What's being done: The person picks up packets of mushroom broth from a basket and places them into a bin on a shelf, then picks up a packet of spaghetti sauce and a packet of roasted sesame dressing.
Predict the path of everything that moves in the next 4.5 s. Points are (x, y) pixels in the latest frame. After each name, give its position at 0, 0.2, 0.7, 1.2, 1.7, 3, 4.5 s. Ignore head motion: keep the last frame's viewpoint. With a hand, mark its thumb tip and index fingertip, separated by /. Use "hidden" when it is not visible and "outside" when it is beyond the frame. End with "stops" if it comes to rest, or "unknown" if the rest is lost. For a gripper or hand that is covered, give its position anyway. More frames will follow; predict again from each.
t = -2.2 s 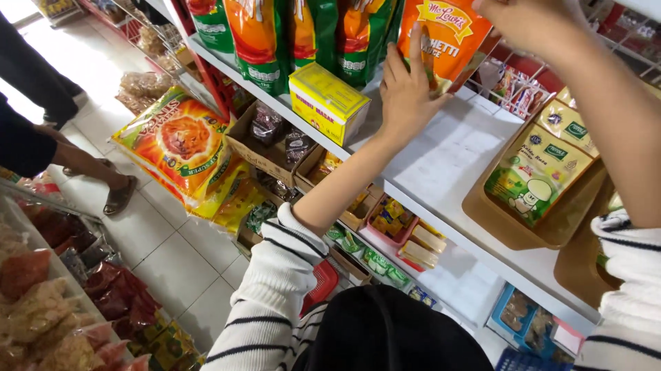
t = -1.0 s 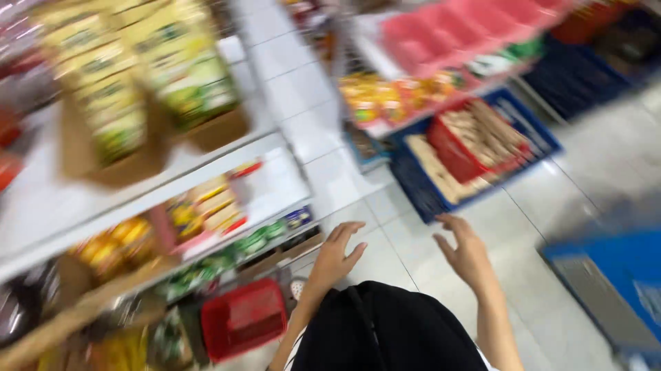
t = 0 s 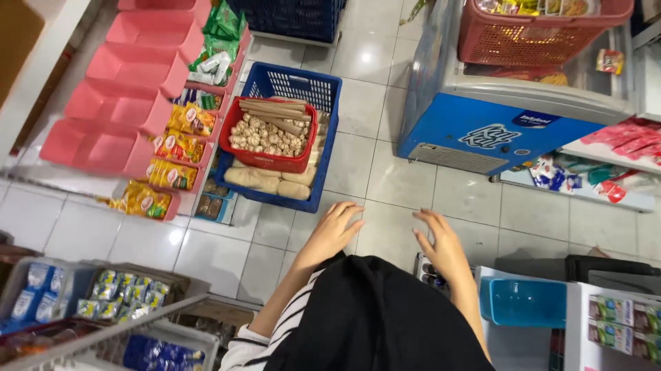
white and red Wijen Sangrai sesame packet: hidden hidden hidden (572, 2) (572, 35) (444, 98) (348, 325)
left hand: (361, 225)/(361, 210) (361, 175)/(360, 161) (367, 154)/(367, 143) (439, 112)/(448, 97) (491, 97)/(488, 83) (414, 138)/(425, 125) (356, 319)/(347, 309)
right hand: (413, 232)/(415, 215) (405, 178)/(406, 162) (421, 153)/(421, 139) (494, 98)/(496, 84) (524, 83)/(569, 47) (437, 162)/(437, 113) (345, 292)/(339, 293)

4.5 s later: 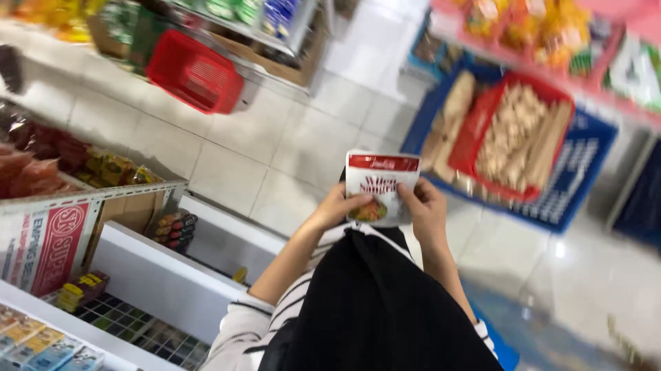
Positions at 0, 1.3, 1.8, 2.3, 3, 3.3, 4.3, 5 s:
white and red Wijen Sangrai sesame packet: (380, 188) outside outside outside outside outside hidden hidden
left hand: (367, 194)/(373, 186) (18, 59)/(16, 49) outside outside outside outside (259, 101)/(275, 96) (415, 249)/(431, 254)
right hand: (401, 187)/(399, 180) outside outside unknown

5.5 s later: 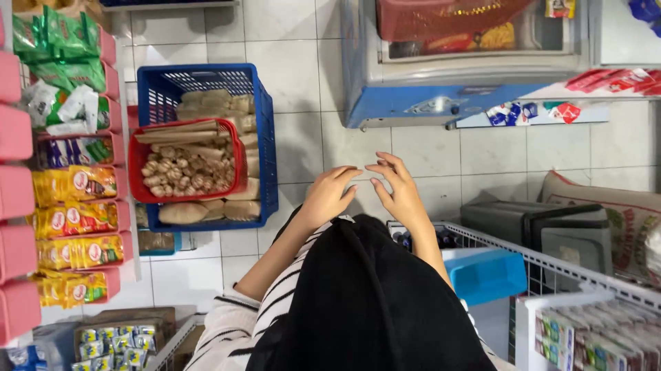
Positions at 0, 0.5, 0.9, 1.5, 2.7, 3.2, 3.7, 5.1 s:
white and red Wijen Sangrai sesame packet: hidden (404, 18) (392, 61) (396, 69) outside outside outside outside
left hand: (356, 189)/(359, 173) (356, 147)/(360, 133) (382, 100)/(383, 82) (368, 93)/(362, 82) outside outside outside outside
right hand: (372, 182)/(368, 169) (410, 126)/(407, 113) (413, 85)/(416, 66) (418, 88)/(423, 45) (275, 336)/(262, 334) outside outside unknown

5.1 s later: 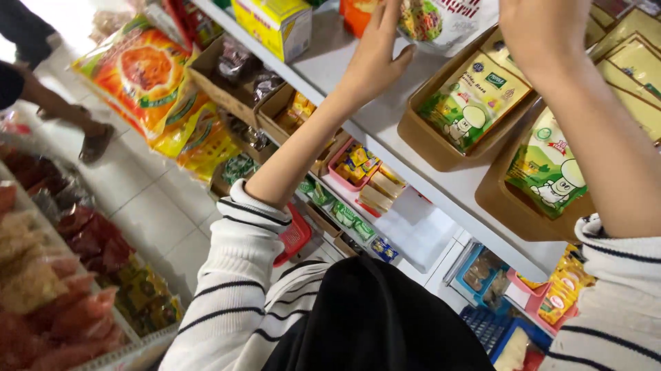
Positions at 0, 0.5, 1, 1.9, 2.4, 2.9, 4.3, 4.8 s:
white and red Wijen Sangrai sesame packet: (449, 19) (463, 5) (485, 4) stops
left hand: (410, 48)/outside (419, 60)/(432, 2) (444, 38)/outside outside outside outside outside outside

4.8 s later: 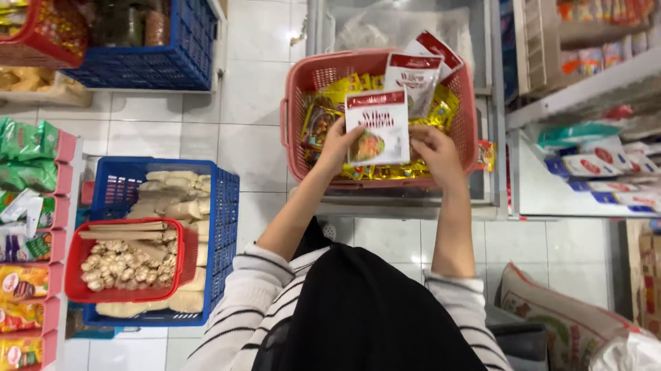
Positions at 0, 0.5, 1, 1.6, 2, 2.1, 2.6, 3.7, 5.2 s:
white and red Wijen Sangrai sesame packet: (377, 128) (340, 218) (253, 291) outside outside outside outside hidden hidden
left hand: (364, 126)/(362, 115) (320, 205)/(324, 197) (215, 297)/(216, 286) outside outside outside outside outside unknown
right hand: (412, 143)/(410, 130) (360, 216)/(356, 203) (264, 273)/(255, 262) outside outside outside outside unknown

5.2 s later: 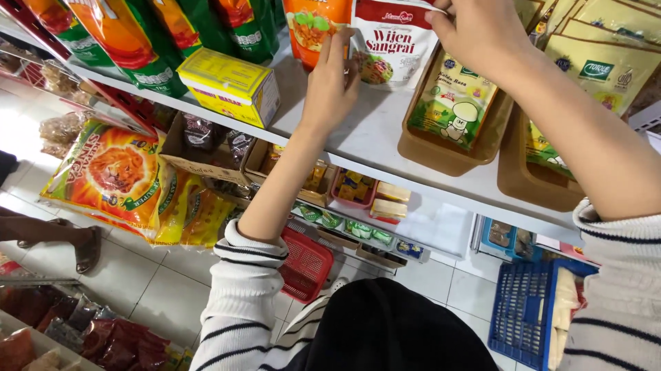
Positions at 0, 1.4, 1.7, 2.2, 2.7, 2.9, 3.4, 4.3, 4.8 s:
left hand: (352, 67)/(348, 32) outside outside outside outside outside outside outside outside
right hand: (435, 18)/(441, 12) outside outside outside outside outside outside outside outside

